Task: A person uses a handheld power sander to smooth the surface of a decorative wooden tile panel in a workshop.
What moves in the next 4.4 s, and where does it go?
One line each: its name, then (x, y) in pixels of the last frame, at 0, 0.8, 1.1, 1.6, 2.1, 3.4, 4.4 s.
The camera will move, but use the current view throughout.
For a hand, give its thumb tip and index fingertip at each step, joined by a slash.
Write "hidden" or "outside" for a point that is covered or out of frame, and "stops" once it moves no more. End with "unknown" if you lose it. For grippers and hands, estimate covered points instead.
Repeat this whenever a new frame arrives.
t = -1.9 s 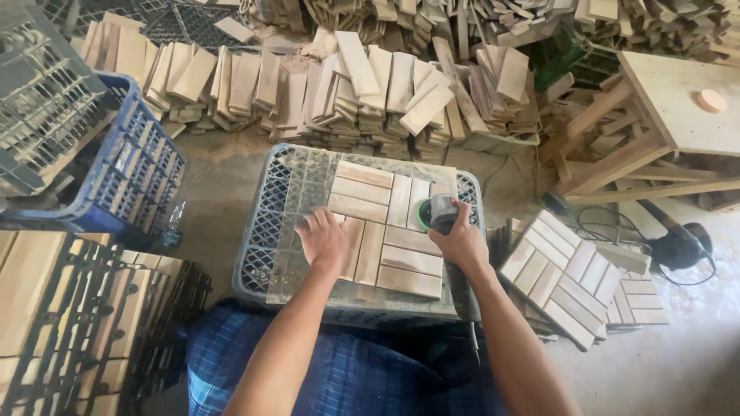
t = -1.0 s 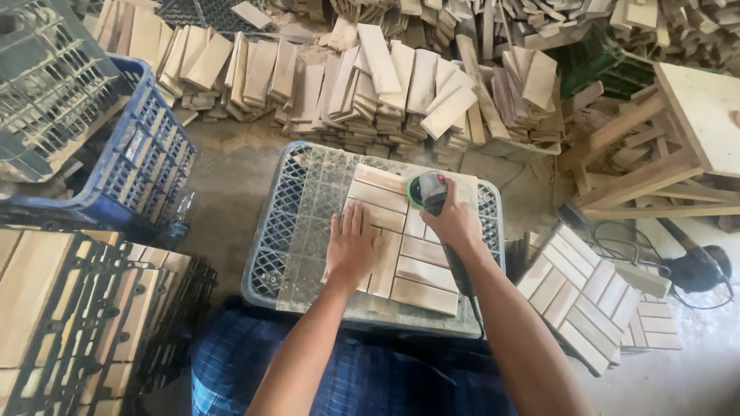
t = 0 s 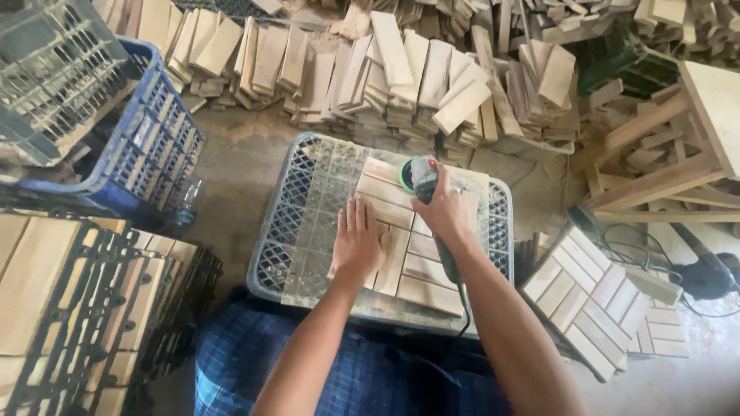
handheld power sander with green pad: (430, 199) (403, 180) (408, 184) (394, 181) (395, 188) (426, 202) (461, 226)
right hand: (411, 202)/(435, 168) (388, 179)/(405, 150) (393, 183)/(409, 154) (377, 180)/(393, 150) (378, 185)/(393, 156) (411, 200)/(431, 170) (440, 223)/(468, 194)

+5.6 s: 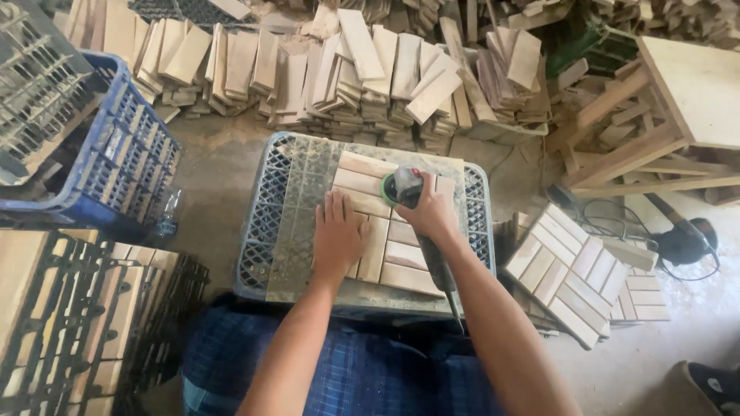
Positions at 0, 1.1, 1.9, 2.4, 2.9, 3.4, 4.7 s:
handheld power sander with green pad: (416, 208) (444, 241) (440, 219) (462, 209) (464, 212) (430, 212) (430, 220)
left hand: (367, 224)/(346, 198) (369, 226)/(346, 198) (367, 227)/(347, 199) (369, 226)/(347, 198) (368, 228)/(346, 198) (368, 225)/(351, 195) (360, 219)/(328, 194)
right hand: (393, 211)/(420, 178) (423, 240)/(445, 209) (419, 218)/(443, 187) (444, 207)/(473, 181) (445, 210)/(471, 184) (409, 212)/(432, 180) (409, 217)/(434, 186)

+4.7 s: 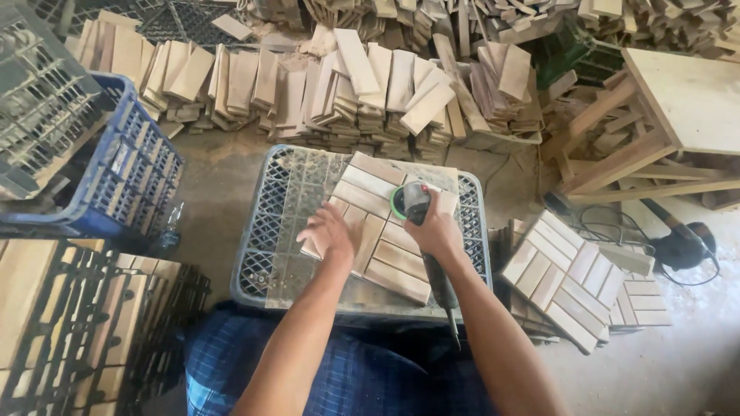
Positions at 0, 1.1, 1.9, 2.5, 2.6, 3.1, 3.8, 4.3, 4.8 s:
handheld power sander with green pad: (423, 225) (425, 247) (459, 230) (451, 226) (460, 212) (436, 219) (429, 211) (419, 187) (438, 219)
left hand: (356, 226)/(325, 203) (362, 229)/(347, 201) (370, 231)/(352, 201) stops
right hand: (402, 223)/(426, 193) (407, 245)/(427, 214) (442, 226)/(466, 199) (435, 223)/(457, 197) (444, 209)/(468, 185) (415, 219)/(437, 191) (410, 208)/(432, 181) (400, 184)/(423, 159) (418, 220)/(441, 190)

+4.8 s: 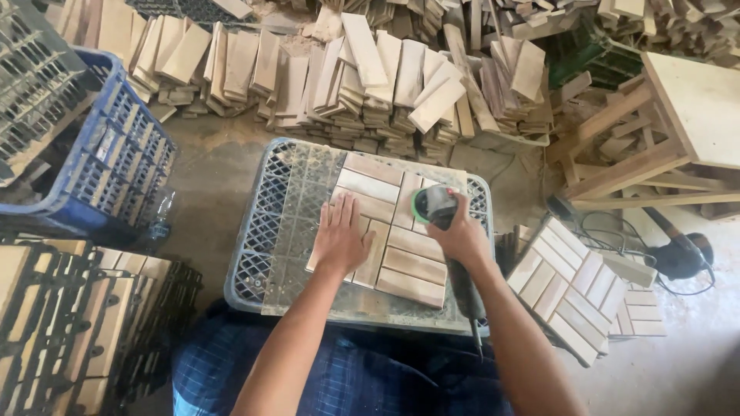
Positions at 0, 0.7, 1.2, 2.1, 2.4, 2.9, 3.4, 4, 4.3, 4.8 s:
handheld power sander with green pad: (446, 228) (453, 240) (425, 240) (468, 260) (438, 252) (448, 255) (466, 252) (447, 224) (437, 233) (422, 198)
right hand: (426, 228)/(451, 197) (434, 241)/(459, 210) (402, 240)/(426, 205) (448, 259)/(475, 230) (417, 254)/(439, 220) (430, 257)/(454, 225) (445, 249)/(472, 221) (427, 221)/(451, 192) (415, 235)/(439, 202) (403, 198)/(428, 167)

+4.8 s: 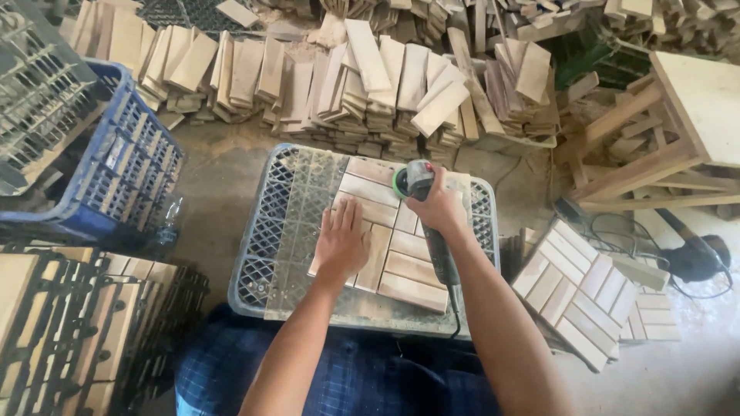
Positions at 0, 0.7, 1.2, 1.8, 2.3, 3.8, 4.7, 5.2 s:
handheld power sander with green pad: (425, 202) (458, 238) (468, 263) (441, 262) (435, 258) (474, 249) (433, 243) (442, 223)
left hand: (369, 236)/(358, 206) (371, 231)/(362, 199) (396, 203)/(393, 171) (379, 207)/(359, 179) (374, 241)/(334, 221) (376, 242)/(368, 213) (376, 243)/(366, 214) (385, 246)/(368, 215)
right hand: (406, 202)/(431, 171) (438, 238)/(462, 210) (448, 265)/(473, 235) (419, 260)/(445, 226) (414, 258)/(437, 225) (456, 244)/(482, 218) (411, 242)/(437, 210) (425, 219)/(450, 192)

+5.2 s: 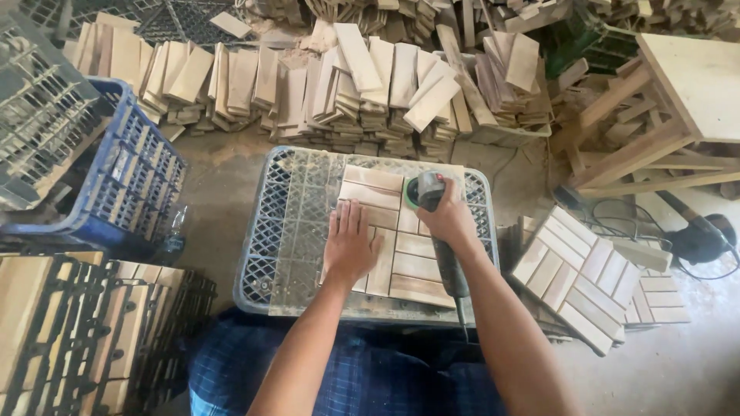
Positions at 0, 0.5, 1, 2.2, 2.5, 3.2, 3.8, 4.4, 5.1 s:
handheld power sander with green pad: (436, 213) (467, 212) (454, 216) (432, 208) (449, 233) (476, 240) (467, 240) (467, 227) (450, 214)
right hand: (419, 210)/(442, 182) (448, 208)/(475, 183) (436, 214)/(461, 187) (413, 204)/(437, 176) (428, 232)/(455, 203) (458, 239)/(484, 212) (445, 239)/(473, 211) (448, 227)/(474, 199) (432, 213)/(456, 186)

